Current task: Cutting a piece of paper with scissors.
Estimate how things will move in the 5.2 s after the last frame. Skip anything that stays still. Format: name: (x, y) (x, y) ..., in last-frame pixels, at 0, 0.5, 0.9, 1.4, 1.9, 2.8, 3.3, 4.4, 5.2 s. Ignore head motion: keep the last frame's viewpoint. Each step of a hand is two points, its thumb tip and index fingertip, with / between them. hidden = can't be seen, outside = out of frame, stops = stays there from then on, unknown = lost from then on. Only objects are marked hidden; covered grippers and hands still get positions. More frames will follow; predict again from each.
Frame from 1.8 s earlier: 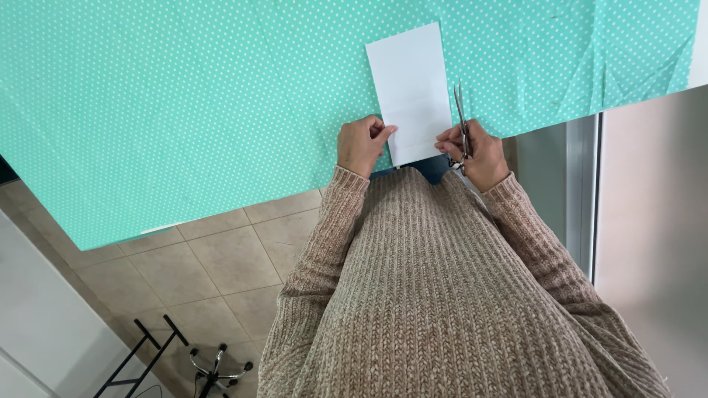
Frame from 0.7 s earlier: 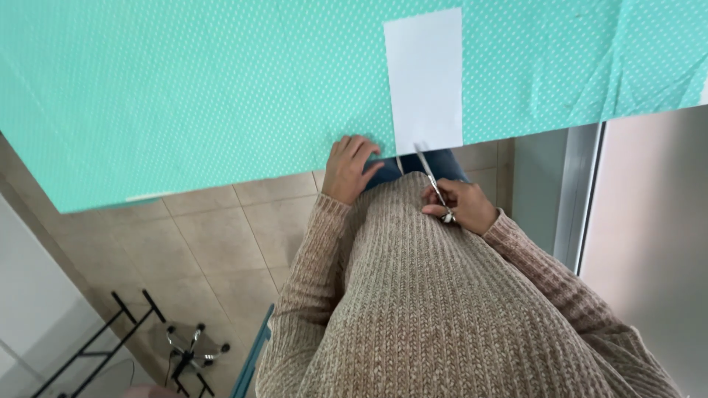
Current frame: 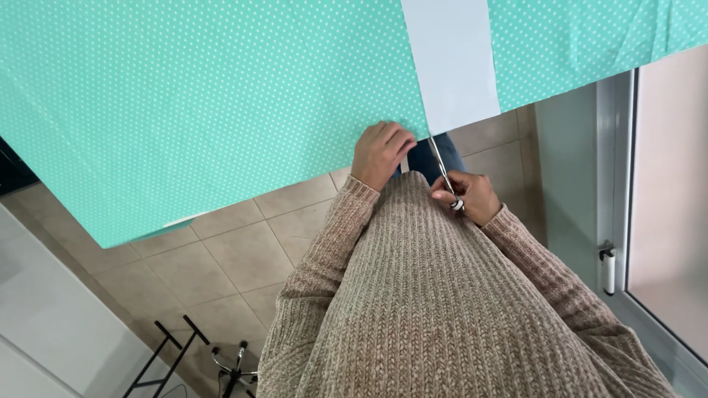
metal scissors with striped handles: (445, 175) (432, 168) (433, 169) (432, 155) (432, 145) (429, 137) (427, 130) (429, 116) (426, 96)
left hand: (416, 138)/(408, 139) (416, 137)/(411, 130) (414, 136)/(410, 132) (414, 136)/(413, 133) (416, 138)/(416, 133) (416, 138)/(416, 131) (416, 145)/(420, 127) (420, 144)/(417, 136) (420, 144)/(423, 133)
right hand: (433, 196)/(435, 190) (414, 184)/(421, 180) (417, 189)/(424, 188) (416, 175)/(423, 176) (416, 165)/(424, 171) (415, 157)/(423, 164) (412, 147)/(422, 162) (412, 132)/(424, 151) (410, 116)/(420, 131)

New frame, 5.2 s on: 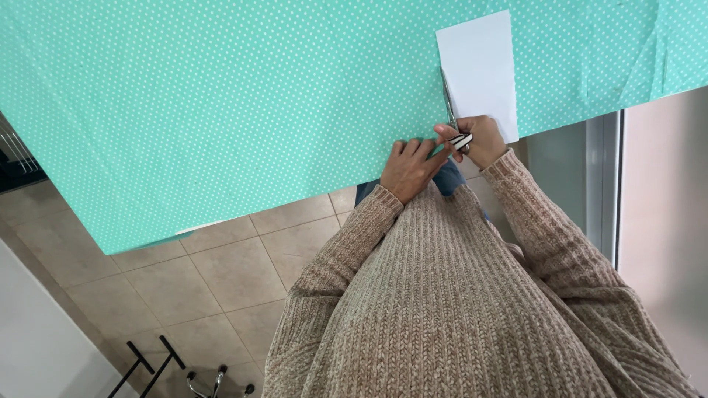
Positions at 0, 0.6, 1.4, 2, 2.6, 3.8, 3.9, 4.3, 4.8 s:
white paper sheet: (480, 82) (480, 82) (480, 82) (480, 82) (480, 82) (429, 100) (402, 100) (424, 96) (422, 97)
metal scissors with striped handles: (452, 113) (451, 105) (450, 84) (449, 77) (482, 104) (515, 101) (514, 102) (500, 119) (496, 122)
left hand: (444, 158)/(447, 148) (446, 156)/(451, 143) (448, 159)/(452, 144) (449, 160)/(455, 145) (449, 133)/(441, 122) (406, 94)/(382, 68) (372, 86)/(358, 53) (396, 80)/(381, 53) (396, 82)/(379, 57)
right hand: (436, 131)/(444, 146) (434, 120)/(441, 135) (430, 99)/(439, 118) (430, 92)/(440, 109) (461, 122)/(466, 136) (488, 120)/(497, 104) (489, 118)/(495, 108) (479, 136)/(482, 128) (474, 138)/(478, 129)

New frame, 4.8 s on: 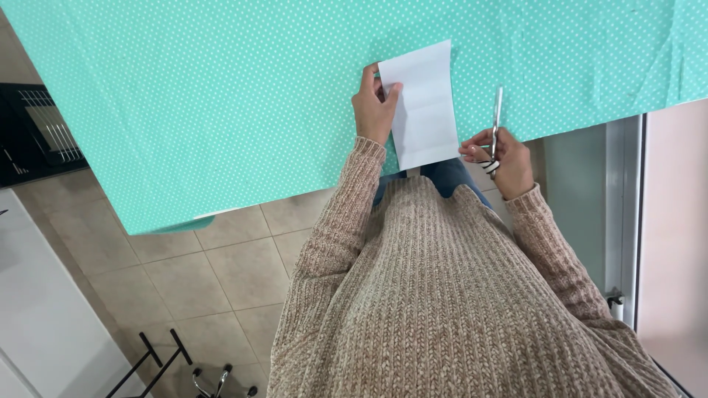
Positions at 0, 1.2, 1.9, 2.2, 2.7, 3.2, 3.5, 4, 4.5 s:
white paper sheet: (420, 106) (426, 103) (430, 103) (430, 102) (447, 105) stops
metal scissors with striped handles: (494, 134) (465, 136) (467, 136) (468, 137) (464, 192) (447, 209) (436, 208) (428, 199) (429, 202)
left hand: (399, 90)/(383, 65) (396, 86)/(383, 59) (390, 76)/(374, 55) (383, 91)/(377, 73) (419, 168)/(420, 154) (414, 167)/(412, 162) (411, 171)/(409, 168) (409, 174)/(410, 174) (409, 174)/(409, 176)
right hand: (473, 148)/(477, 140) (449, 151)/(450, 143) (450, 153)/(452, 144) (451, 154)/(453, 145) (453, 214)/(454, 202) (440, 231)/(441, 226) (426, 227)/(426, 221) (414, 211)/(416, 206) (415, 217)/(420, 216)

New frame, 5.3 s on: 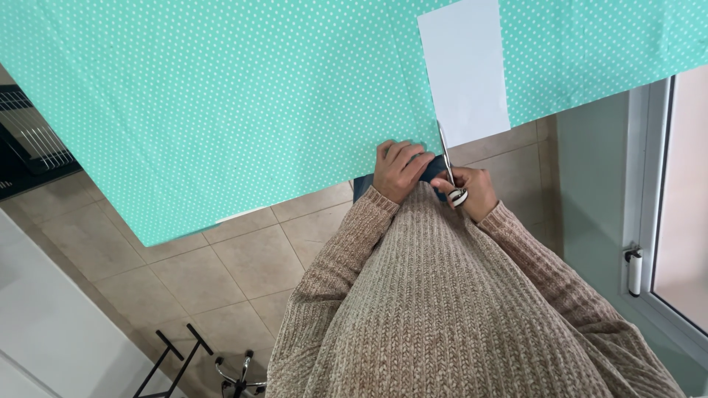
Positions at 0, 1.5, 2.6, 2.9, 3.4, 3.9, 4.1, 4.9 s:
metal scissors with striped handles: (449, 167) (451, 140) (449, 125) (448, 114) (447, 103) (447, 90) (448, 90) (448, 79)
left hand: (432, 153)/(433, 154) (438, 160)/(447, 140) (436, 160)/(446, 144) (437, 162)/(449, 144) (438, 161)/(453, 144) (440, 163)/(457, 143) stops
right hand: (434, 184)/(439, 187) (435, 153)/(443, 173) (433, 140)/(440, 155) (429, 129)/(437, 148) (428, 120)/(438, 141) (429, 107)/(438, 128) (431, 109)/(441, 125) (430, 92)/(438, 110)

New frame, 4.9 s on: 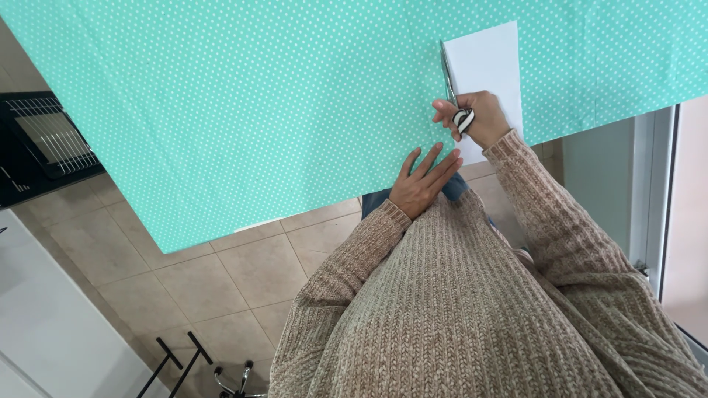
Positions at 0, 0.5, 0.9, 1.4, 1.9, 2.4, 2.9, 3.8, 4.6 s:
white paper sheet: (486, 93) (486, 93) (486, 93) (486, 93) (461, 91) (433, 108) (423, 95) (419, 100) (422, 100)
metal scissors with striped handles: (452, 93) (455, 91) (542, 111) (556, 93) (560, 81) (577, 71) (523, 123) (470, 130) (470, 131)
left hand: (446, 176)/(463, 158) (448, 177)/(466, 159) (443, 162)/(451, 138) (418, 102)/(398, 71) (423, 49)/(411, 42) (398, 81)/(370, 35) (401, 76)/(385, 36) (401, 80)/(385, 45) (407, 75)/(392, 41)
right hand: (435, 105)/(443, 122) (437, 105)/(445, 123) (513, 125)/(518, 116) (532, 117)/(538, 98) (533, 108)/(542, 91) (555, 82)/(563, 74) (492, 141)/(511, 128) (453, 149)/(460, 137) (450, 150)/(461, 138)

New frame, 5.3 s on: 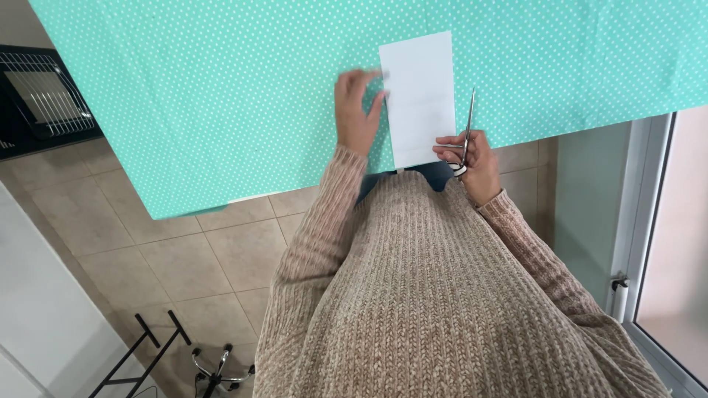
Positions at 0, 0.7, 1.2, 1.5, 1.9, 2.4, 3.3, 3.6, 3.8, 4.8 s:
metal scissors with striped handles: (467, 137) (445, 176) (420, 214) (408, 203) (405, 194) (401, 192) (404, 176) (405, 174) (406, 168) (402, 156)
left hand: (387, 92)/(383, 74) (392, 169)/(390, 158) (392, 175)/(386, 172) (388, 176)/(381, 165) (392, 167)/(387, 162) (387, 166)/(384, 162) (386, 170)/(390, 164) stops
right hand: (446, 154)/(458, 143) (429, 201)/(435, 182) (412, 236)/(415, 227) (397, 224)/(402, 217) (391, 212)/(398, 215) (386, 212)/(393, 218) (389, 195)/(394, 201) (392, 192)/(397, 198) (392, 185)/(398, 192) (388, 172)/(395, 186)

